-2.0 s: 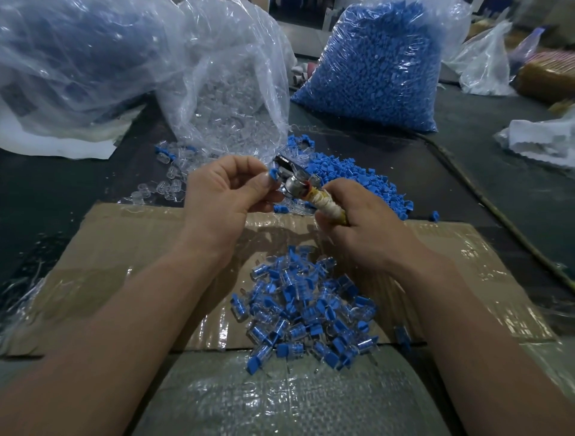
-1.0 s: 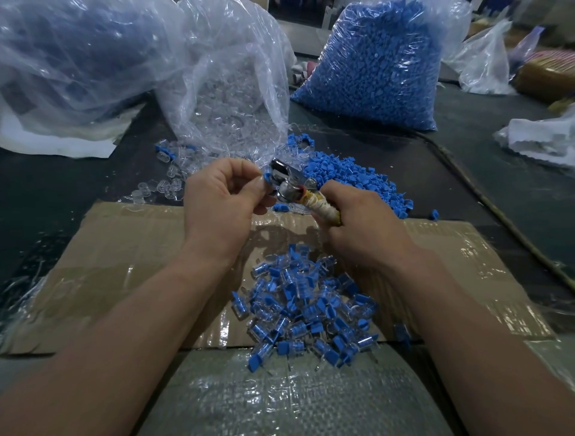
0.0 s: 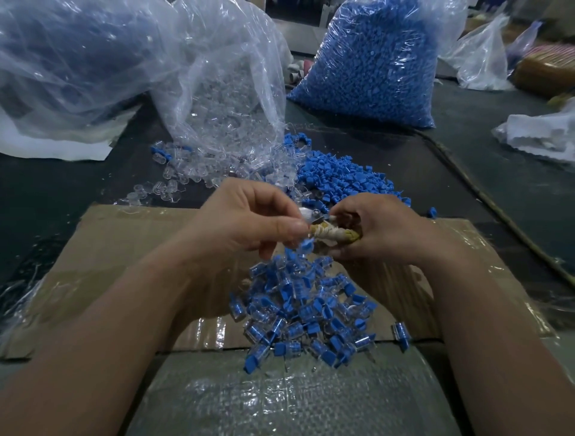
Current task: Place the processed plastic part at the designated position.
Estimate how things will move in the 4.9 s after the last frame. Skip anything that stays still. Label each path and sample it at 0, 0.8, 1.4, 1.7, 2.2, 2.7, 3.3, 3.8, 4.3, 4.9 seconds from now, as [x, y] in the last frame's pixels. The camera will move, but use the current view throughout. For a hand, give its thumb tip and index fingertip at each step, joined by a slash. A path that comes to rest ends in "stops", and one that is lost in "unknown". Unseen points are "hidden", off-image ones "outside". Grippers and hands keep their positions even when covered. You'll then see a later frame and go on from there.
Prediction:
metal pliers with taped handles: [327, 231] [330, 244] stops
small clear plastic housing: hidden hidden hidden hidden [260, 189] [281, 194] [286, 197] [289, 202] stops
small blue plastic insert: hidden hidden hidden hidden hidden [308, 201] [302, 202] [295, 202] [304, 200] [298, 200]
left hand: [306, 233]/[303, 234] [231, 193]/[228, 166] [248, 200]/[251, 172] [248, 197]/[257, 184] [262, 191]/[260, 152] [275, 198]/[282, 196] [285, 204]/[287, 195] [289, 207]/[293, 198] [299, 209]/[298, 197] [295, 208]/[294, 198]
right hand: [321, 254]/[321, 217] [321, 224]/[320, 219] [321, 225]/[318, 218] [321, 225]/[319, 218] [317, 192]/[316, 187] [315, 197]/[310, 193] [296, 205]/[295, 174] [285, 210]/[285, 181] [293, 205]/[294, 189] [293, 206]/[290, 180]

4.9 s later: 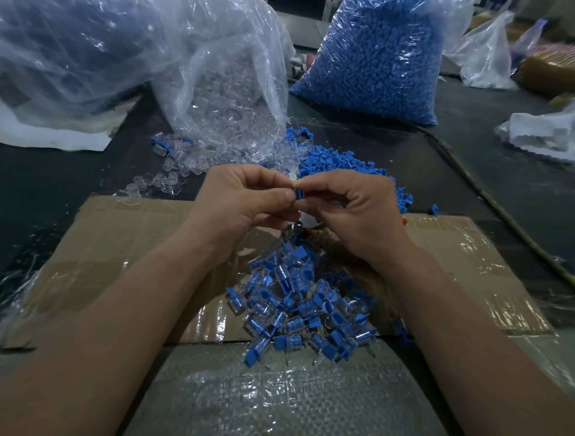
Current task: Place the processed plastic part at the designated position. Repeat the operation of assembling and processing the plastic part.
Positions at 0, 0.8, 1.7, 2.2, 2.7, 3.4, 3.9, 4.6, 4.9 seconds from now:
metal pliers with taped handles: [325, 239] [325, 239] [332, 240] [330, 217] [327, 183] [317, 193] [312, 194] [319, 196] [326, 206]
small clear plastic housing: [295, 193] [295, 200] [287, 193] [279, 187] [270, 174] [271, 172] [267, 172] [256, 162] [298, 198]
small blue plastic insert: [300, 193] [299, 200] [291, 190] [282, 183] [273, 170] [272, 168] [267, 169] [257, 157] [301, 197]
left hand: [297, 202]/[296, 191] [294, 207]/[295, 201] [287, 195]/[286, 192] [278, 190]/[279, 185] [272, 177]/[271, 171] [272, 176]/[273, 169] [266, 175]/[269, 170] [253, 165]/[254, 158] [290, 197]/[295, 195]
right hand: [295, 200]/[292, 174] [296, 205]/[291, 185] [346, 270]/[327, 217] [345, 229]/[334, 219] [321, 198]/[327, 184] [309, 205]/[317, 197] [309, 211]/[312, 200] [314, 209]/[315, 190] [318, 224]/[323, 196]

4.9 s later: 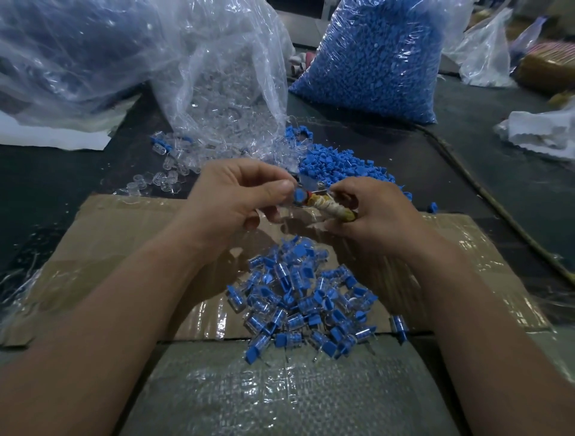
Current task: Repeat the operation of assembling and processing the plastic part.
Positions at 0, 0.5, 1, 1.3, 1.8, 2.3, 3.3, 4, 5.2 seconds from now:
metal pliers with taped handles: [325, 204] [321, 228] [319, 229] [322, 229] [321, 230] [322, 229] [329, 238] stops
small clear plastic housing: hidden hidden hidden hidden hidden [265, 201] [269, 186] [278, 184] [292, 189]
small blue plastic insert: hidden hidden hidden hidden hidden hidden hidden [327, 191] [296, 189]
left hand: [289, 195]/[294, 193] [258, 175]/[264, 172] [266, 195]/[266, 173] [255, 193]/[260, 179] [268, 199]/[275, 163] [269, 200]/[273, 178] [267, 191]/[277, 176] [274, 184]/[284, 163] [299, 196]/[294, 192]
right hand: [317, 222]/[322, 195] [314, 253]/[312, 199] [308, 228]/[313, 205] [316, 228]/[311, 208] [308, 226]/[313, 207] [309, 226]/[314, 208] [339, 200]/[343, 204] [328, 181]/[337, 184] [284, 198]/[286, 167]

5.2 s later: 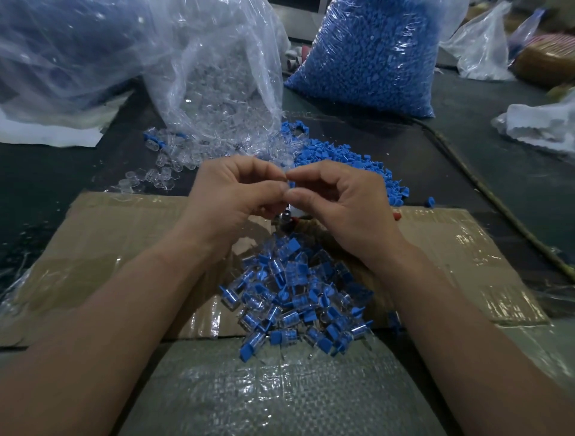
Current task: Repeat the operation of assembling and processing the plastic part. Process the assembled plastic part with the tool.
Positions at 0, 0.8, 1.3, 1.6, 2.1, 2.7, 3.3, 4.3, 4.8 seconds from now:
metal pliers with taped handles: [320, 232] [320, 232] [320, 232] [320, 232] [328, 232] [331, 188] [314, 174] [305, 185] [316, 185]
small clear plastic housing: [287, 184] [289, 188] [288, 192] [284, 188] [281, 184] [269, 172] [264, 159] [261, 164] [266, 168]
small blue plastic insert: [291, 184] [294, 187] [292, 192] [288, 186] [285, 182] [271, 168] [266, 156] [260, 160] [267, 164]
left hand: [294, 191]/[288, 186] [286, 198]/[287, 188] [291, 204]/[287, 194] [284, 193]/[281, 188] [284, 191]/[278, 184] [269, 176]/[266, 171] [262, 164]/[263, 157] stops
right hand: [279, 194]/[280, 162] [292, 191]/[287, 166] [291, 194]/[286, 168] [312, 187]/[314, 167] [332, 253]/[324, 208] [345, 203]/[346, 197] [309, 195]/[321, 188] [309, 204]/[311, 198] [322, 206]/[315, 189]

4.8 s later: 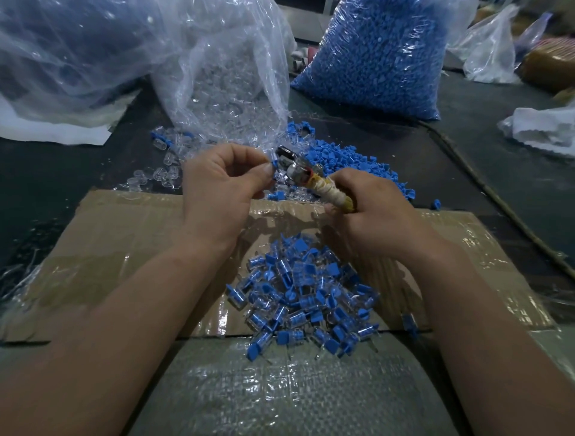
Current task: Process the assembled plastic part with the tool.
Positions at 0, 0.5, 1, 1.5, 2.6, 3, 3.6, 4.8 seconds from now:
metal pliers with taped handles: [323, 186] [334, 215] [327, 231] [328, 230] [326, 231] [336, 239] stops
small clear plastic housing: [274, 168] [307, 196] hidden hidden hidden hidden hidden hidden
small blue plastic insert: [275, 165] [310, 195] hidden hidden hidden hidden hidden hidden
small clear plastic housing: hidden hidden hidden hidden [262, 198] [264, 194] [267, 171] [279, 170]
left hand: [271, 167]/[272, 161] [298, 198]/[299, 194] [242, 173]/[251, 152] [250, 188]/[249, 167] [254, 197]/[274, 176] [260, 195]/[271, 185] [271, 171]/[268, 163] [276, 172]/[281, 171]
right hand: [328, 207]/[321, 190] [331, 230]/[322, 206] [319, 231]/[319, 205] [318, 225]/[320, 206] [319, 224]/[320, 204] [322, 218]/[321, 207] [360, 184]/[364, 168] [349, 186]/[352, 186]

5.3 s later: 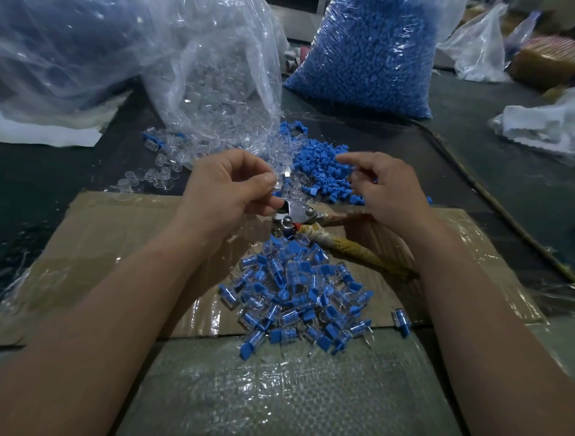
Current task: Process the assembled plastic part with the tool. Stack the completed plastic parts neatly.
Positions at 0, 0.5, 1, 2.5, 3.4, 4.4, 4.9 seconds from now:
metal pliers with taped handles: [328, 236] [328, 236] [328, 236] [328, 236] [328, 236] [331, 194] [312, 179]
small clear plastic housing: [275, 177] [282, 180] [285, 183] [294, 197] [285, 189] [270, 174] [258, 163]
small blue plastic insert: hidden [318, 170] [291, 181] [300, 197] [289, 188] [272, 170] [260, 159]
left hand: [273, 183]/[274, 182] [280, 185]/[279, 180] [290, 194]/[284, 182] [295, 205]/[294, 195] [283, 194]/[283, 190] [268, 177]/[269, 172] [258, 168]/[258, 161]
right hand: [351, 170]/[331, 156] [312, 175]/[316, 162] [292, 186]/[290, 179] [291, 205]/[290, 181] [335, 207]/[335, 197] [347, 210]/[341, 200] [310, 197]/[315, 179]

